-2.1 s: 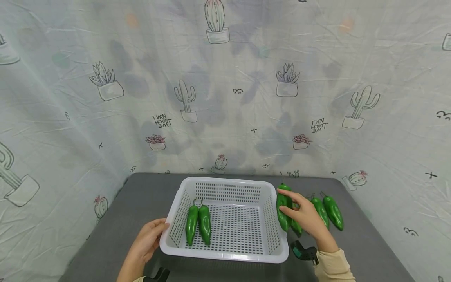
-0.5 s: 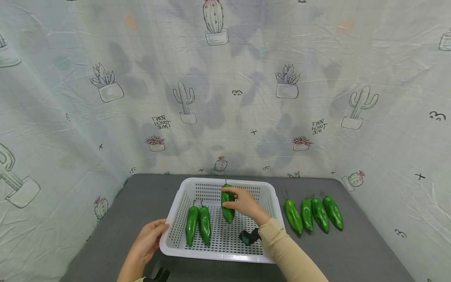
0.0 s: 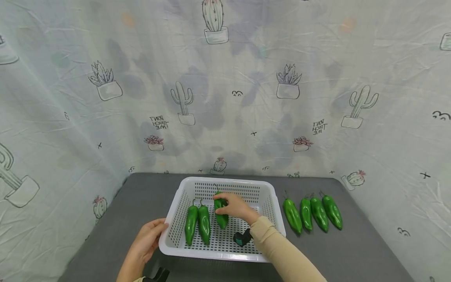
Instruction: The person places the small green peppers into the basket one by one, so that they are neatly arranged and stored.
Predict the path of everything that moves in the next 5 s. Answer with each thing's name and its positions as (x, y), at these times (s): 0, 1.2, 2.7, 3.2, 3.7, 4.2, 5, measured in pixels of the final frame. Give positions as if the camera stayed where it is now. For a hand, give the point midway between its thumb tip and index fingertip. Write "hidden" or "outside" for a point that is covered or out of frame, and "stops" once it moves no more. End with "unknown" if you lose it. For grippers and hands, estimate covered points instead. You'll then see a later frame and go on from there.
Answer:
green pepper: (221, 210) (217, 222) stops
right hand: (211, 206) (207, 220) (226, 203) (259, 182) (296, 182) (320, 196) (330, 206)

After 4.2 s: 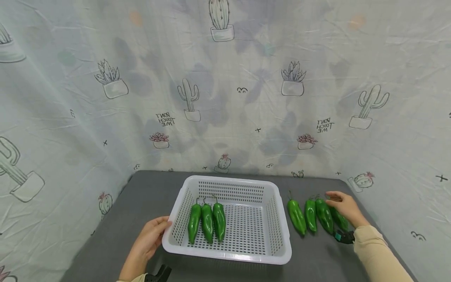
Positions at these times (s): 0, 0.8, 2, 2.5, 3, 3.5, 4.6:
green pepper: (339, 215) (339, 215) (338, 214) (339, 212) (336, 203) (322, 197) (273, 195)
right hand: (325, 198) (336, 209) (332, 210) (334, 205) (331, 195) (316, 190) (266, 189)

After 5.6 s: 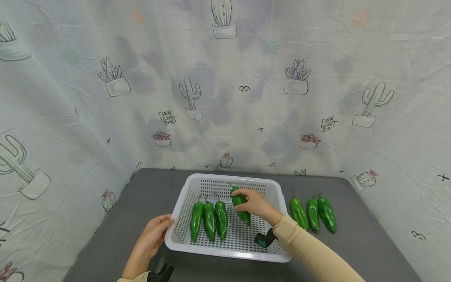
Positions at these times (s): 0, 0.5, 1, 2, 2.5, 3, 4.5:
green pepper: (241, 206) (237, 217) (236, 219) stops
right hand: (231, 204) (227, 216) (226, 218) (226, 214) (236, 204) (256, 190) (328, 202)

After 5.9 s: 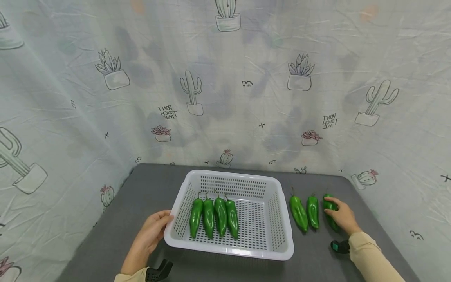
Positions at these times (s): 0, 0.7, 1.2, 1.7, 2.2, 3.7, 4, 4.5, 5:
green pepper: (331, 213) (327, 203) (313, 192) (296, 187) (276, 188) (245, 213) (243, 217) stops
right hand: (326, 206) (321, 196) (307, 186) (292, 179) (270, 181) (237, 210) (235, 215) (233, 217) (232, 215)

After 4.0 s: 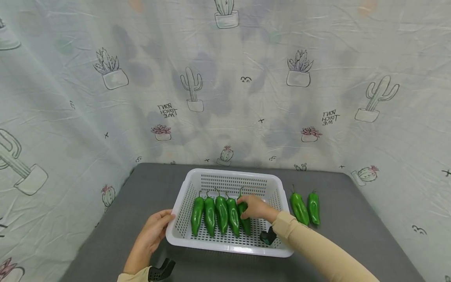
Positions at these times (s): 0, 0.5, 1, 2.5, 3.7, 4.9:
right hand: (236, 213) (235, 215) (233, 213) (296, 178) (315, 205) (308, 205)

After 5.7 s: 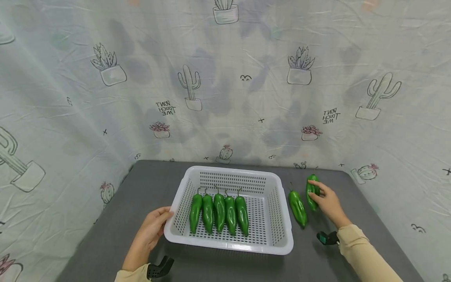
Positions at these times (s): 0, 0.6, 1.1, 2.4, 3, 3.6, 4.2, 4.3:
green pepper: (313, 193) (298, 183) (278, 188) (255, 203) (254, 208) (254, 212) stops
right hand: (308, 187) (295, 180) (275, 183) (247, 201) (246, 209) stops

